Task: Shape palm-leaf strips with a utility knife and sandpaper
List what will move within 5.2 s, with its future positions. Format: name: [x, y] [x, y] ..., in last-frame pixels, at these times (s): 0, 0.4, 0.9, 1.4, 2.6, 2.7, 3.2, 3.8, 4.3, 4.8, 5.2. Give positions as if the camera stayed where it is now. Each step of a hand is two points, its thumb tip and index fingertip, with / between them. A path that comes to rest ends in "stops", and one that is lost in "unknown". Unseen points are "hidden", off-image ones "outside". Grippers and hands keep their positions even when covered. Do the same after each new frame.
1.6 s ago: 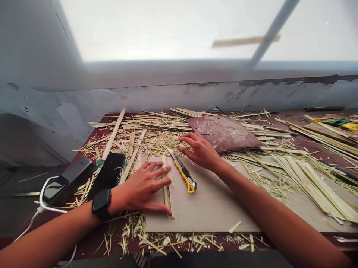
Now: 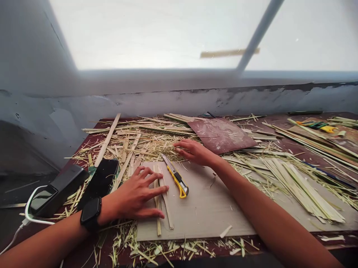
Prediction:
yellow and black utility knife: [176, 177] [176, 177] [176, 177] [176, 177] [197, 187] [205, 181] [214, 173] stops
maroon sandpaper sheet: [222, 136] [222, 136] [222, 136] [217, 136] [154, 153] [154, 154] [156, 153] [157, 152] [168, 162] [175, 167] [176, 174]
short pale palm-leaf strip: [166, 199] [164, 199] [161, 202] [149, 210] [138, 214] [138, 214] [138, 214] [142, 213] [163, 179] [160, 174] [154, 154]
long tapered palm-leaf strip: [157, 201] [153, 211] [150, 212] [143, 219] [142, 224] stops
left hand: [164, 218]/[169, 189] [162, 200]/[164, 187] [161, 200]/[161, 186] [161, 202]/[154, 191] [154, 185]/[153, 177] [155, 185]/[152, 177] [149, 173]/[153, 166] [152, 178]/[157, 169] [151, 181]/[145, 179] [150, 190]/[156, 175] [148, 195]/[155, 179]
right hand: [176, 151]/[172, 148] [174, 154]/[170, 148] [178, 145]/[176, 138] [191, 139]/[196, 142] [205, 194]/[196, 186] [219, 194]/[211, 184] [157, 208]/[159, 201] [169, 210]/[169, 211] [194, 179]/[189, 177] [182, 187]/[168, 179] [167, 151]/[168, 153]

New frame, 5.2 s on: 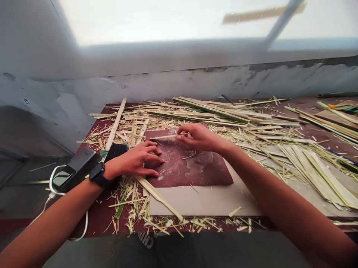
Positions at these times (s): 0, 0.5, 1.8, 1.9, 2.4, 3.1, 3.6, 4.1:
maroon sandpaper sheet: [187, 159] [192, 165] stops
short pale palm-leaf strip: [167, 138] [181, 141] [185, 143] [184, 143] [184, 143] [180, 147] [183, 143] [185, 143]
left hand: [159, 177]/[165, 163] [159, 186]/[169, 168] [160, 186]/[172, 162] [160, 186]/[172, 161] [161, 185]/[174, 160] [162, 185]/[173, 156] [162, 185]/[174, 150] [162, 185]/[173, 150]
right hand: [178, 136]/[179, 138] [187, 133]/[195, 134] [190, 133]/[198, 133] [189, 133]/[197, 133] [189, 133]/[198, 133] [185, 136]/[193, 136] [189, 133]/[197, 132] [189, 133]/[197, 133]

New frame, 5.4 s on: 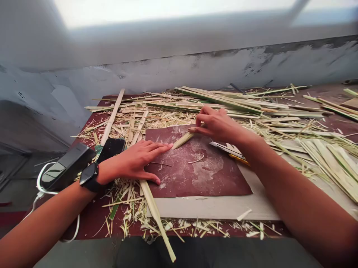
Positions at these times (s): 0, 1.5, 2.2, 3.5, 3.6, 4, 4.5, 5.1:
short pale palm-leaf strip: [183, 139] [179, 144] [185, 139] [183, 140] [182, 140] [179, 142] [179, 145] [178, 141]
left hand: [161, 184]/[174, 146] [161, 184]/[173, 146] [161, 184]/[172, 147] [162, 184]/[173, 148] [162, 184]/[173, 148] [161, 184]/[174, 150] [160, 183]/[173, 161] [160, 183]/[171, 162]
right hand: [189, 129]/[198, 128] [187, 131]/[194, 130] [191, 128]/[199, 128] [191, 128]/[196, 126] [189, 128]/[195, 127] [189, 133]/[195, 131] [187, 136]/[193, 135] [189, 134]/[193, 135]

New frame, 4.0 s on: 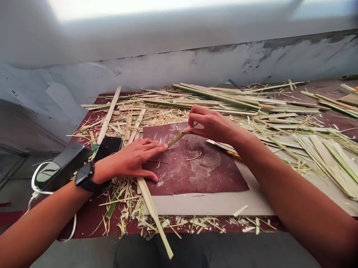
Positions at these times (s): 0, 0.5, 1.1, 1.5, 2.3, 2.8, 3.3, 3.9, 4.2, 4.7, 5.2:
left hand: [158, 182]/[171, 147] [157, 181]/[170, 159] stops
right hand: [186, 130]/[192, 128] [184, 133]/[190, 132] [187, 131]/[191, 132] [184, 130]/[187, 131] [185, 130]/[188, 131] [184, 130]/[188, 131] [183, 132]/[187, 133] [183, 132]/[186, 133] [182, 132]/[185, 134] [184, 126]/[191, 130] [183, 129]/[192, 132]

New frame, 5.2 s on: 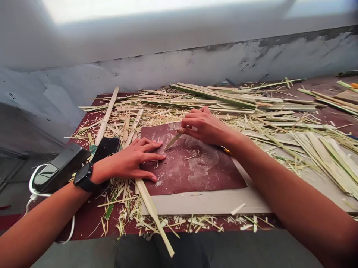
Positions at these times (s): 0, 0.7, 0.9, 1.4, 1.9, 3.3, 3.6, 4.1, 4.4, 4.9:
right hand: [180, 128]/[189, 131] [181, 127]/[191, 131] [182, 127]/[189, 130] [180, 132]/[184, 134] [180, 129]/[188, 134] [178, 133]/[188, 134] [177, 134]/[188, 135] [174, 134]/[181, 135] [174, 132]/[183, 134] [177, 139]/[172, 133]

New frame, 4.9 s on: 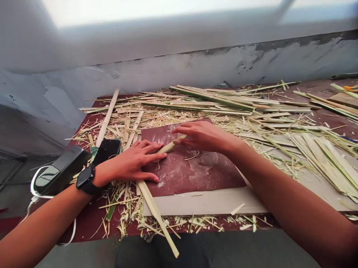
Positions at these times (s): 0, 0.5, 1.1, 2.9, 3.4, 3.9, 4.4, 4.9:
short pale palm-leaf strip: [170, 146] [170, 149] [178, 158] [178, 156] [179, 157] [179, 156] [183, 158] [179, 157]
right hand: [177, 141]/[172, 135] [194, 154]/[171, 149] [185, 172]/[177, 155] [194, 176]/[181, 157] [192, 176]/[181, 159] [191, 173]/[182, 159] [191, 176]/[186, 161] [183, 181]/[181, 165]

